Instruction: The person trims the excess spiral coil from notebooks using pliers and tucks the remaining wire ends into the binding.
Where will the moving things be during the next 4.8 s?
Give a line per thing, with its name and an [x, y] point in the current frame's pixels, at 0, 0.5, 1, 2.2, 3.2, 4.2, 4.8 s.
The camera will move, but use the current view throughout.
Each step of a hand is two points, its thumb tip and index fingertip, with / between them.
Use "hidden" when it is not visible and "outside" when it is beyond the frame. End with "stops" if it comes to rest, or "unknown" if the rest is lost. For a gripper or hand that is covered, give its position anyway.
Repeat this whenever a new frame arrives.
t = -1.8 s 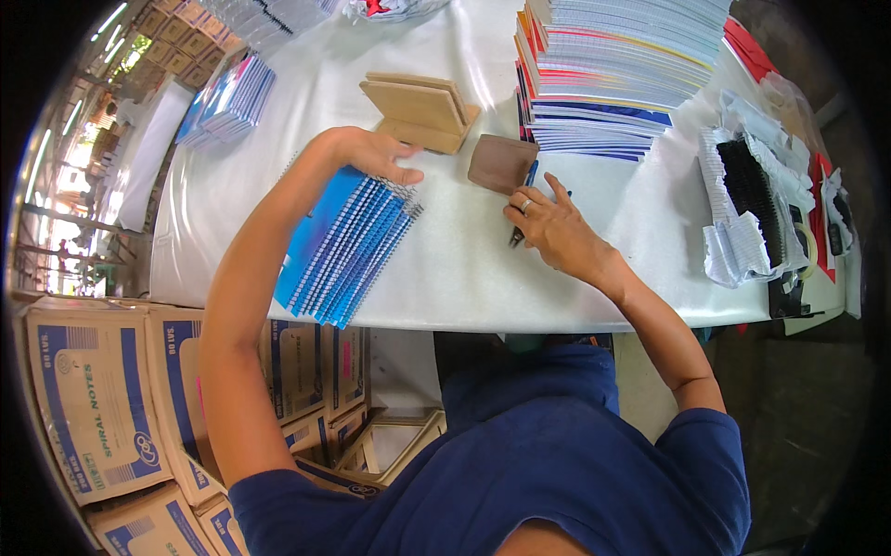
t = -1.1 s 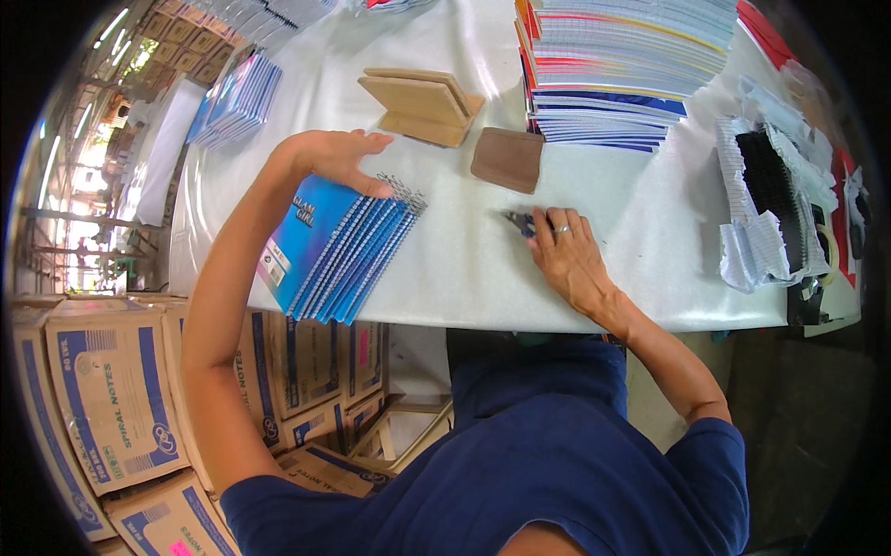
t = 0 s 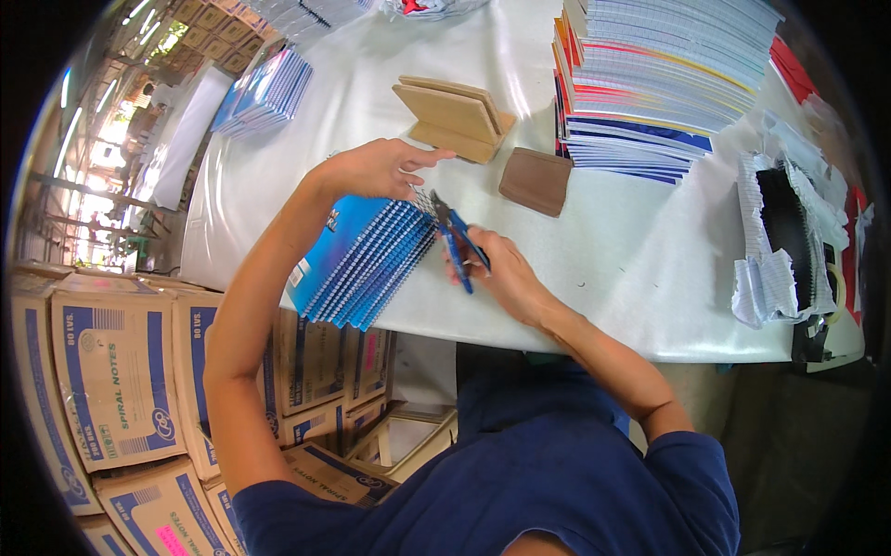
blue-handled pliers: [455, 236] [413, 258] [411, 250] [421, 253] [432, 259] [435, 277] [432, 258]
left hand: [410, 198]/[452, 149] [403, 196]/[448, 153] [404, 199]/[449, 156] [421, 210]/[468, 169] [427, 219]/[478, 185] [422, 210]/[469, 199] [428, 217]/[463, 194]
right hand: [470, 230]/[447, 240] [429, 218]/[399, 269] [426, 208]/[399, 262] [441, 220]/[411, 277] [449, 231]/[420, 286] [450, 238]/[423, 293] [442, 218]/[427, 273]

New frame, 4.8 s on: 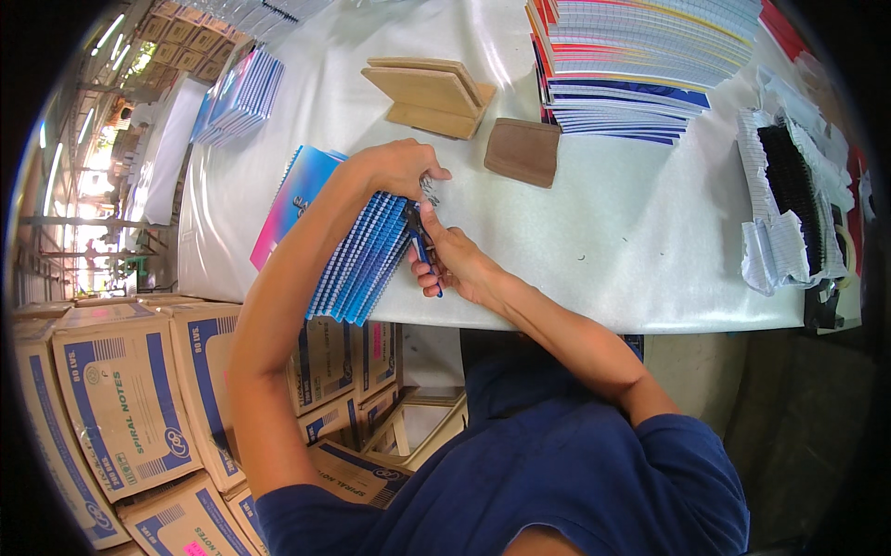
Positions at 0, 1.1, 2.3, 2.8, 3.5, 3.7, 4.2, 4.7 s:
blue-handled pliers: [422, 243] [437, 240] [441, 253] [442, 251] [443, 247] [464, 266] [636, 212] [636, 212]
bunch of black wire coil clippings: hidden hidden [460, 214] [460, 214] [460, 214] [452, 220] [495, 232] [520, 268]
left hand: [414, 199]/[450, 172] [420, 192]/[465, 163] [420, 197]/[461, 167] [421, 193]/[462, 164] [428, 203]/[465, 163] [433, 203]/[461, 166] [509, 223]/[482, 165] [499, 243]/[471, 188]
right hand: [428, 200]/[418, 259] [444, 202]/[430, 259] [445, 210]/[425, 265] [443, 209]/[425, 261] [441, 209]/[431, 256] [457, 230]/[474, 278] [517, 267]/[529, 202] [523, 244]/[513, 224]

